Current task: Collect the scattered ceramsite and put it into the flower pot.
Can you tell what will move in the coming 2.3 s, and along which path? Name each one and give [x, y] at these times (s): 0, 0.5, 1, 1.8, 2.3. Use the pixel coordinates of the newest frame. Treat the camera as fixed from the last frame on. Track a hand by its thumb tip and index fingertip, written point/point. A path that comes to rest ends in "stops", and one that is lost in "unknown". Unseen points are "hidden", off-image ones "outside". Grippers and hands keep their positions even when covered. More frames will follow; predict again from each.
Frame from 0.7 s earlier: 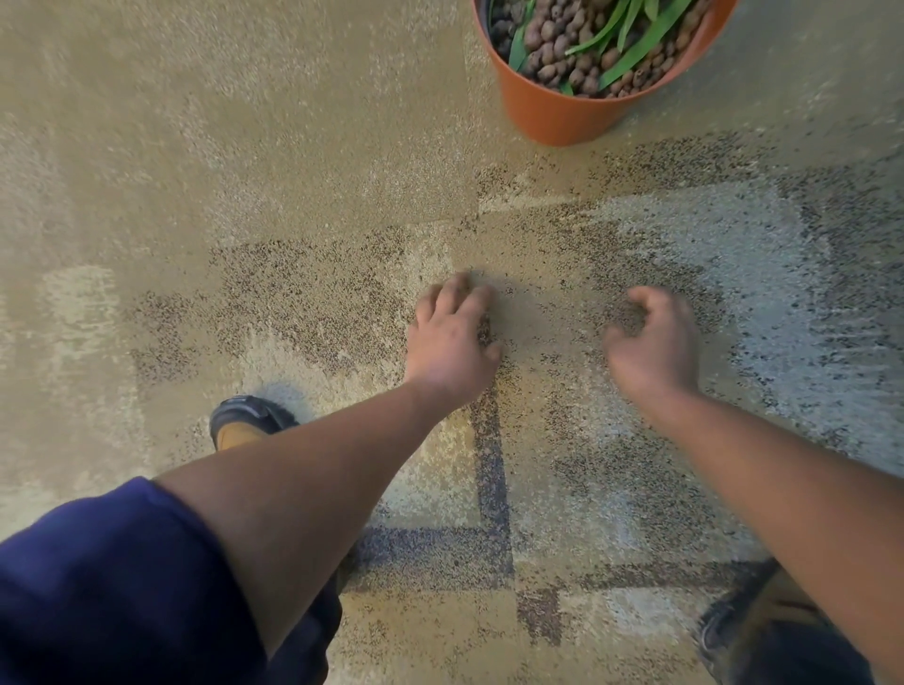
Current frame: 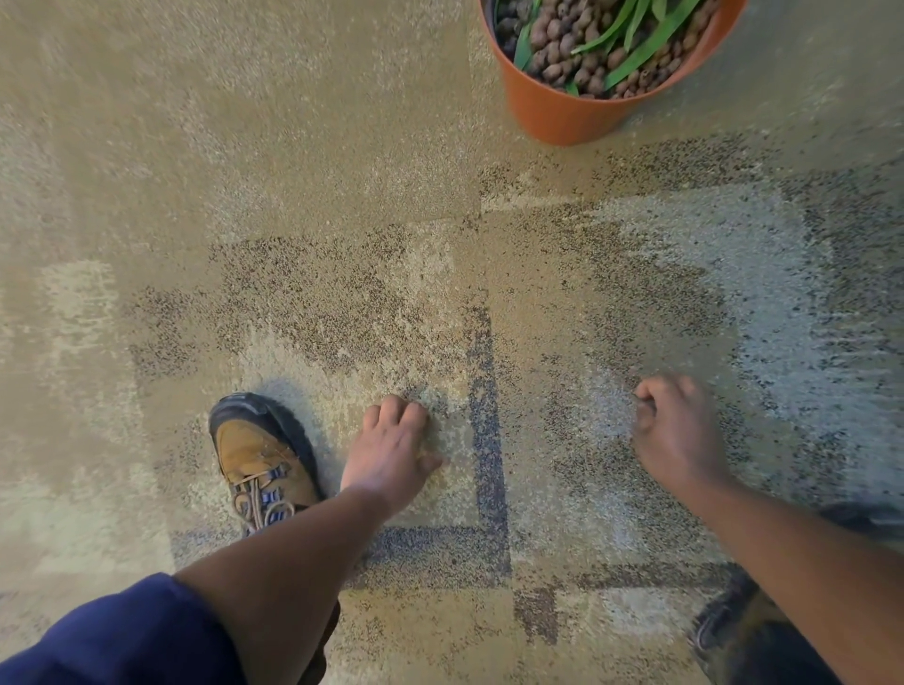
left hand: [445, 454]/[427, 428] [468, 425]/[472, 318] [469, 405]/[479, 301] [518, 84]/outside [525, 91]/[513, 39]
right hand: [645, 418]/[638, 406] [665, 326]/[683, 284] [637, 405]/[632, 404] [642, 14]/outside [656, 77]/[693, 37]

